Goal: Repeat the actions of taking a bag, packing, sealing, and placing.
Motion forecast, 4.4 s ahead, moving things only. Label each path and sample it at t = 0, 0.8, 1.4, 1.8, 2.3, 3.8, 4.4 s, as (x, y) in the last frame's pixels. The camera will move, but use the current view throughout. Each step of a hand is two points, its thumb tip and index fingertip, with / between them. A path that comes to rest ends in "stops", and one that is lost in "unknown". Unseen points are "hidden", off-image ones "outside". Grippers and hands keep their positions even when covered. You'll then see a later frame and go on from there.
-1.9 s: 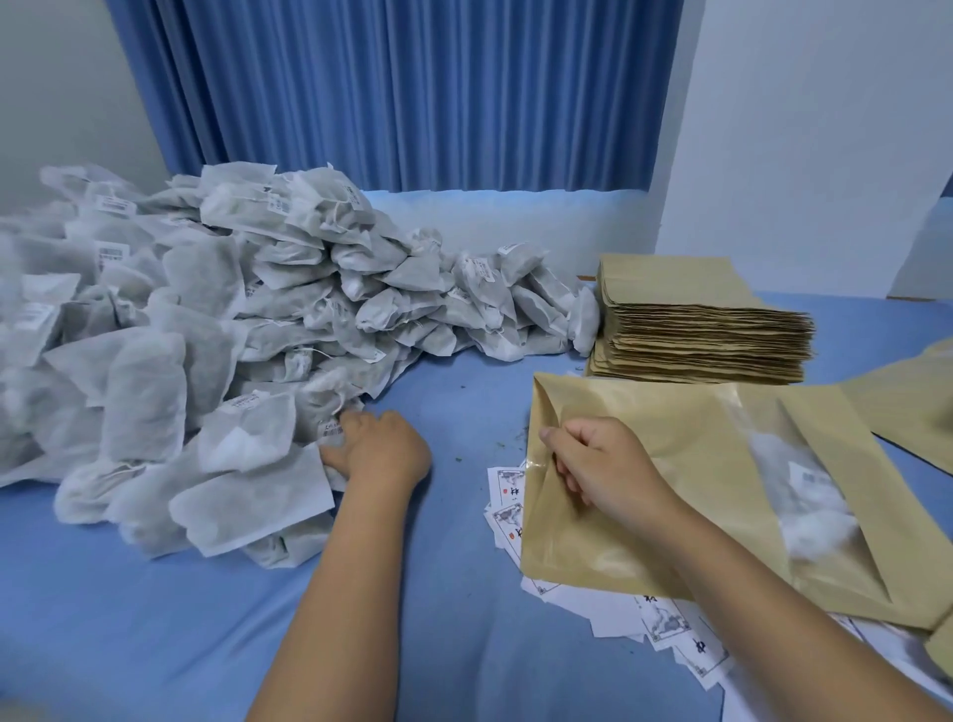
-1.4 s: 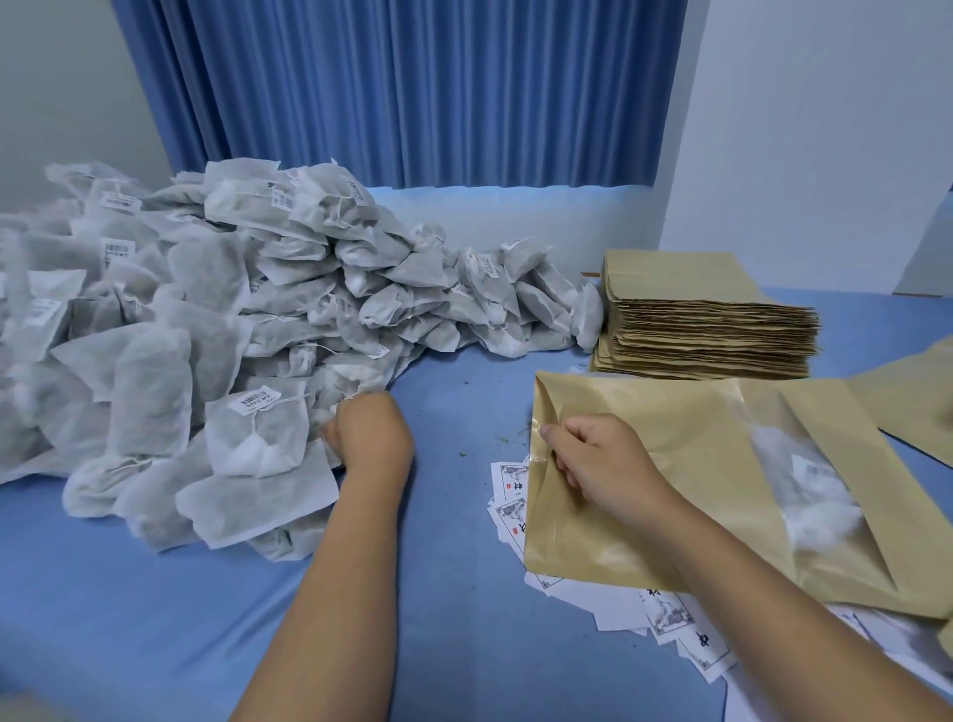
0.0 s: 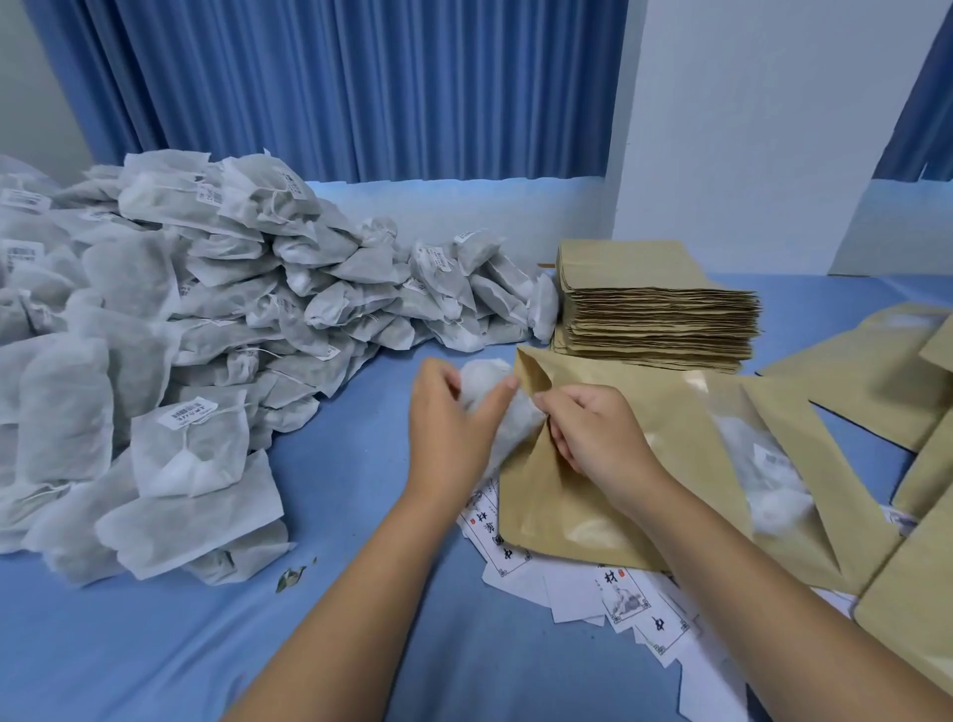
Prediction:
kraft paper pouch with window: (692, 469) (713, 455) (727, 454) (726, 453) (702, 472) (743, 454) (743, 455)
white herbal sachet: (479, 375) (479, 389) (491, 373) (552, 407) hidden hidden hidden
printed paper label: hidden hidden hidden hidden hidden (545, 435) (570, 407)
left hand: (508, 377)/(465, 389) (572, 420)/(578, 431) (500, 389)/(480, 360) (572, 416)/(576, 413) (545, 404)/(549, 431) (534, 433)/(530, 440) (566, 421)/(560, 417)
right hand: (539, 395)/(560, 437) (572, 372)/(593, 413) (580, 386)/(591, 417) (578, 381)/(597, 410) (541, 397)/(567, 432) (592, 393)/(622, 427) (589, 385)/(623, 409)

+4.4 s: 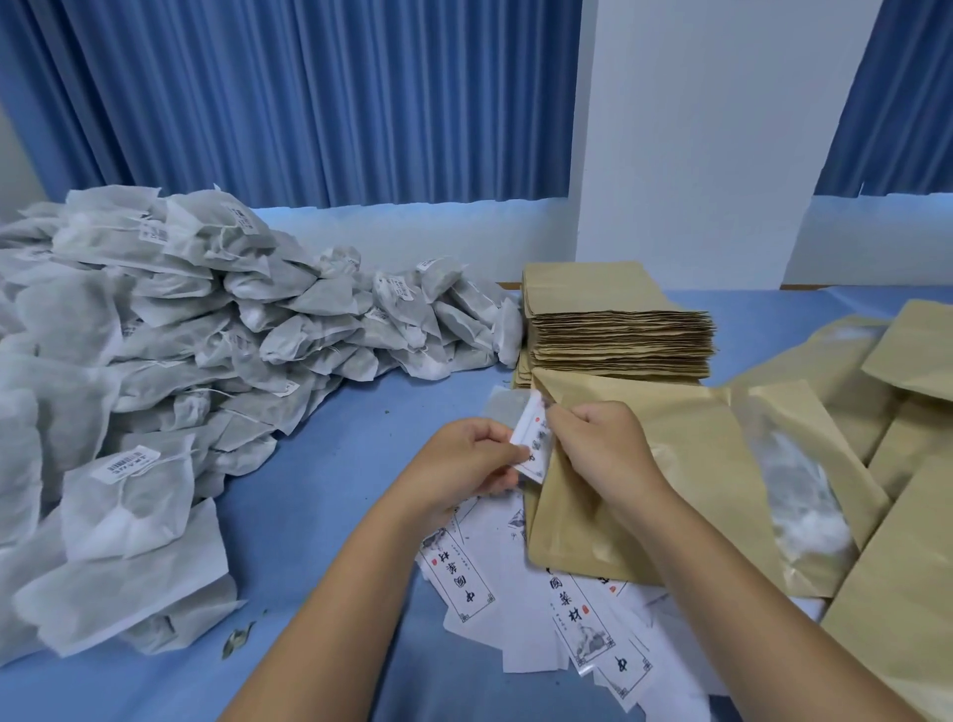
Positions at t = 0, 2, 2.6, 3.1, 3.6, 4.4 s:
kraft paper pouch with window: (700, 479) (643, 495) (657, 479) (657, 481) (538, 289) (470, 363)
right hand: (550, 412)/(582, 437) (489, 441)/(523, 469) (515, 395)/(552, 441) (527, 403)/(528, 416) (533, 400)/(519, 407) (538, 417)/(531, 435)

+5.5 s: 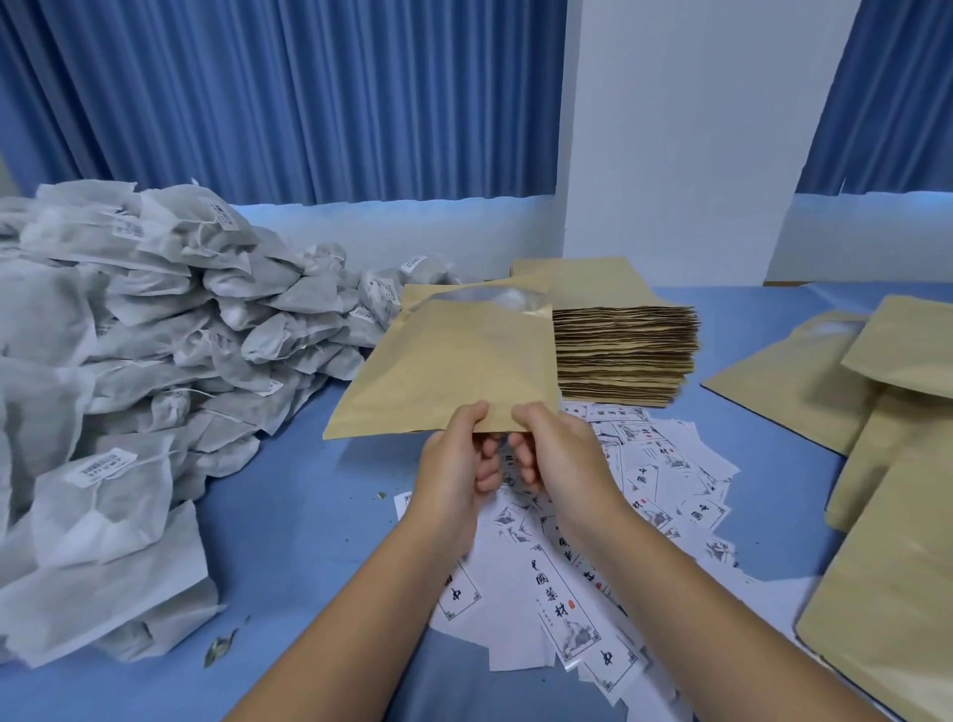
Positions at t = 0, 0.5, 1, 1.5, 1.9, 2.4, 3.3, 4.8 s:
kraft paper pouch with window: (459, 362) (496, 360) (544, 349) (570, 347) (581, 344) (487, 395) outside outside
kraft paper pouch: (593, 280) (593, 280) (593, 280) (593, 280) (593, 280) (593, 280) (593, 280) (693, 442)
left hand: (484, 406)/(491, 436) (482, 396)/(489, 421) (491, 395)/(498, 422) (490, 396)/(490, 424) (485, 394)/(492, 426) (428, 402)/(440, 425) (475, 424)/(483, 419) (547, 452)/(575, 424)
right hand: (514, 410)/(513, 439) (531, 395)/(534, 427) (544, 397)/(563, 427) (540, 402)/(566, 428) (533, 403)/(553, 432) (555, 403)/(557, 416) (593, 372)/(596, 344) (532, 420)/(533, 424)

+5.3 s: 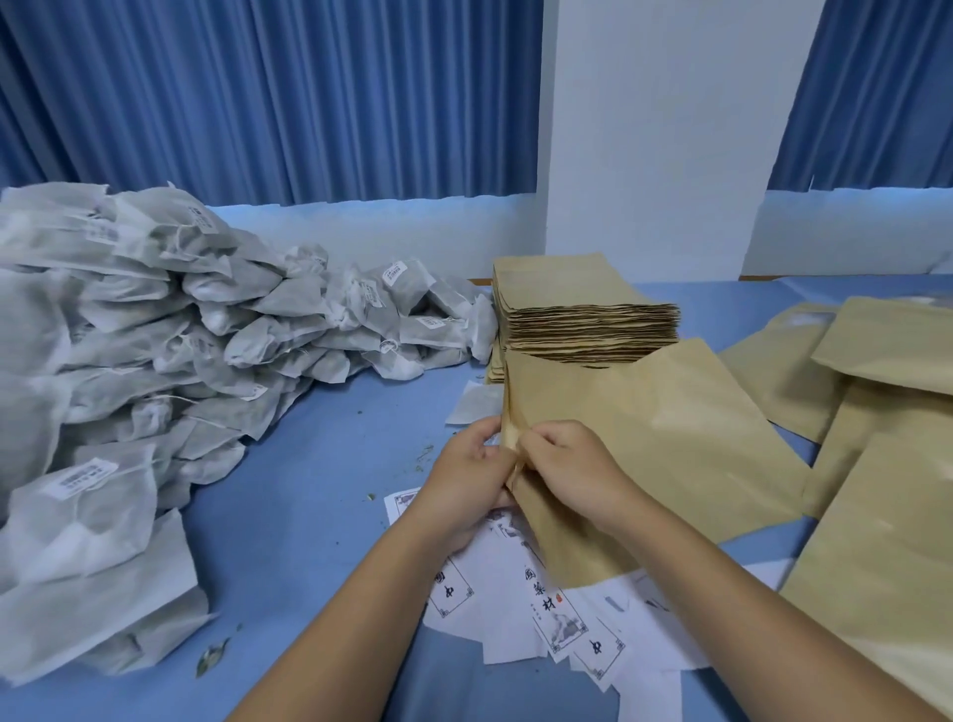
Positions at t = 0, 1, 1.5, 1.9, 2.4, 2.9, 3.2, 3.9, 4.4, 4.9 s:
kraft paper pouch: (655, 447) (564, 478) (525, 457) (502, 439) (529, 446) (656, 503) (716, 518) (721, 507) (722, 489) (696, 487)
bunch of white herbal sachets: hidden (266, 308) (266, 308) (287, 321) (328, 327) (372, 374) (387, 384) (372, 386) stops
white herbal sachet: hidden hidden hidden (280, 314) (469, 444) (469, 444) (469, 444) (493, 414) (510, 429) (510, 462)
left hand: (508, 465)/(538, 439) (407, 394)/(412, 412) (331, 365)/(314, 293) (325, 373)/(320, 350) (360, 362)/(338, 345) (433, 426)/(388, 390) (451, 420)/(407, 360) (471, 404)/(482, 400) (507, 415)/(533, 419) (534, 467)/(524, 476)
right hand: (524, 442)/(538, 462) (439, 402)/(467, 433) (431, 434)/(457, 449) (431, 437)/(457, 450) (437, 430)/(464, 443) (505, 416)/(539, 443) (543, 432)/(570, 464) (545, 427)/(570, 459) (535, 423)/(559, 455) (529, 431)/(552, 454)

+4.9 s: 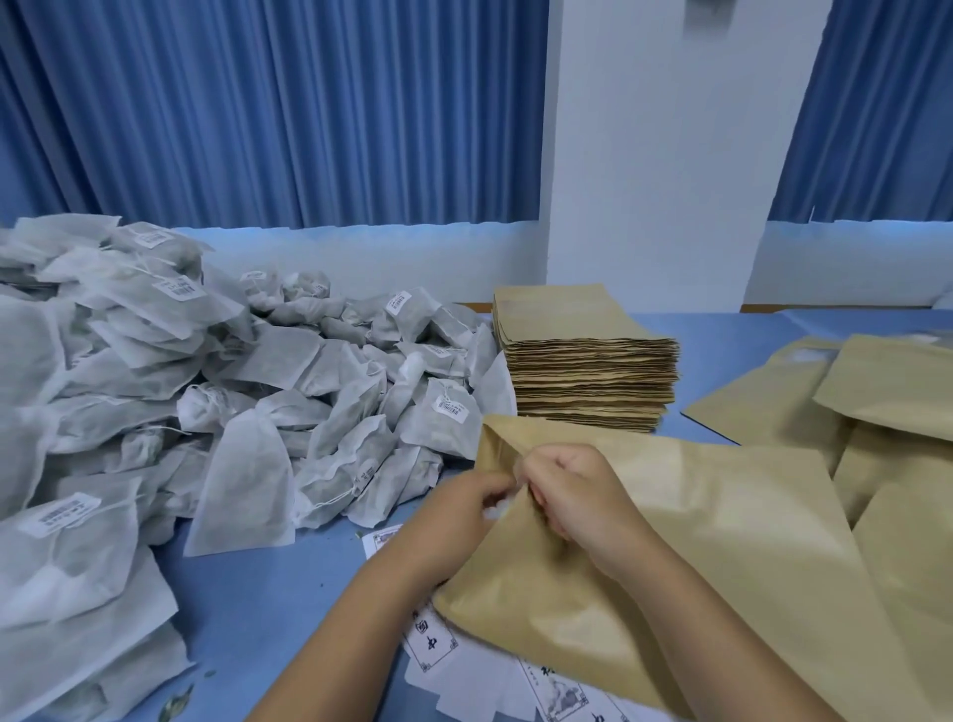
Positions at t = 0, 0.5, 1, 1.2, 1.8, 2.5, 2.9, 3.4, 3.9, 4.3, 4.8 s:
kraft paper pouch: (685, 558) (680, 515) (707, 536) (726, 535) (721, 526) (716, 525) (688, 526) (685, 521) (718, 518) stops
white herbal sachet: (502, 503) (509, 529) hidden hidden hidden hidden hidden hidden hidden hidden hidden
white herbal sachet: (442, 418) (442, 418) (442, 418) (442, 410) (466, 431) (502, 433) (517, 487) (520, 499) hidden hidden hidden
white herbal sachet: (496, 389) (496, 389) (496, 389) (496, 389) (496, 389) (496, 389) (496, 389) (496, 389) (496, 389) (486, 409) (523, 478)
left hand: (527, 509)/(516, 517) (526, 511)/(535, 494) (491, 472)/(513, 466) (449, 461)/(423, 402) (489, 440)/(466, 414) (484, 425)/(503, 428) (519, 495)/(521, 482) (532, 512)/(535, 502) (493, 459)/(505, 463) (507, 468)/(499, 430) (540, 474)/(518, 458)
right hand: (522, 472)/(545, 498) (521, 467)/(558, 495) (523, 468)/(559, 495) (532, 474)/(565, 501) (545, 458)/(574, 486) (553, 444)/(580, 476) (543, 452)/(568, 484) (526, 460)/(556, 496) (561, 449)/(594, 478) (556, 454)/(586, 485) (563, 441)/(591, 471)

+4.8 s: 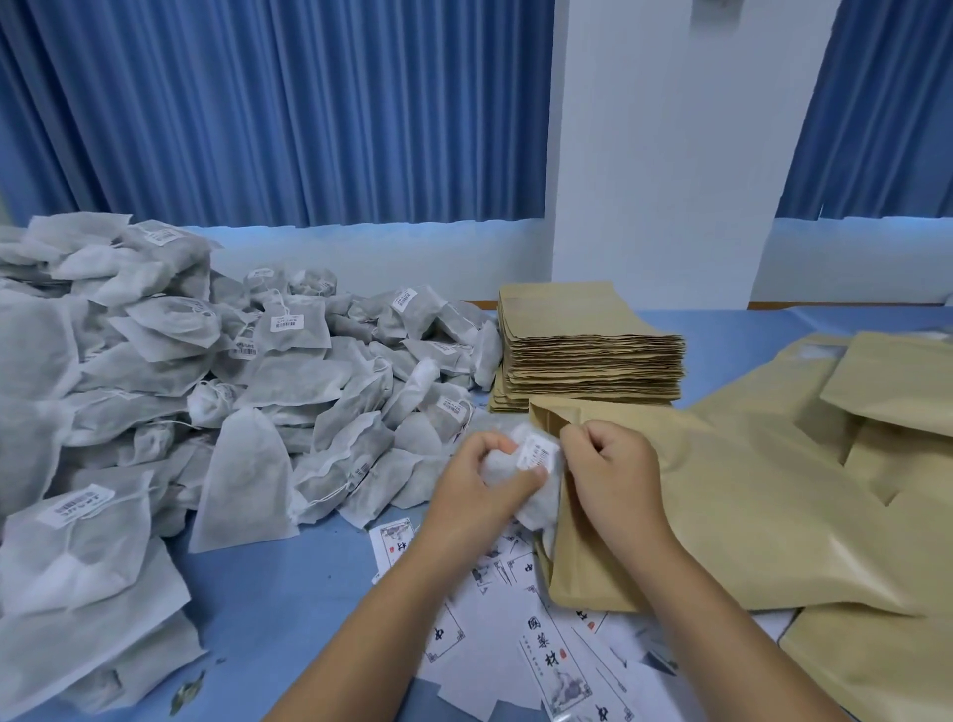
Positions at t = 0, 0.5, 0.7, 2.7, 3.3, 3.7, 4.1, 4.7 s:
kraft paper pouch: (722, 509) (704, 513) (685, 514) (696, 521) (703, 519) (705, 518) (703, 517) (685, 533)
white herbal sachet: (377, 487) (377, 487) (377, 487) (377, 487) (403, 437) (477, 439) (503, 470) hidden
left hand: (546, 468)/(524, 452) (533, 497)/(538, 487) (545, 505)/(552, 505) (496, 467)/(510, 475) (394, 435)/(406, 415) (447, 424)/(457, 397) (473, 455)/(476, 435) (546, 486)/(557, 495)
right hand: (569, 437)/(597, 466) (550, 443)/(577, 476) (542, 439)/(563, 472) (543, 441)/(559, 478) (549, 443)/(569, 479) (556, 436)/(575, 475) (563, 429)/(582, 466) (530, 443)/(546, 485)

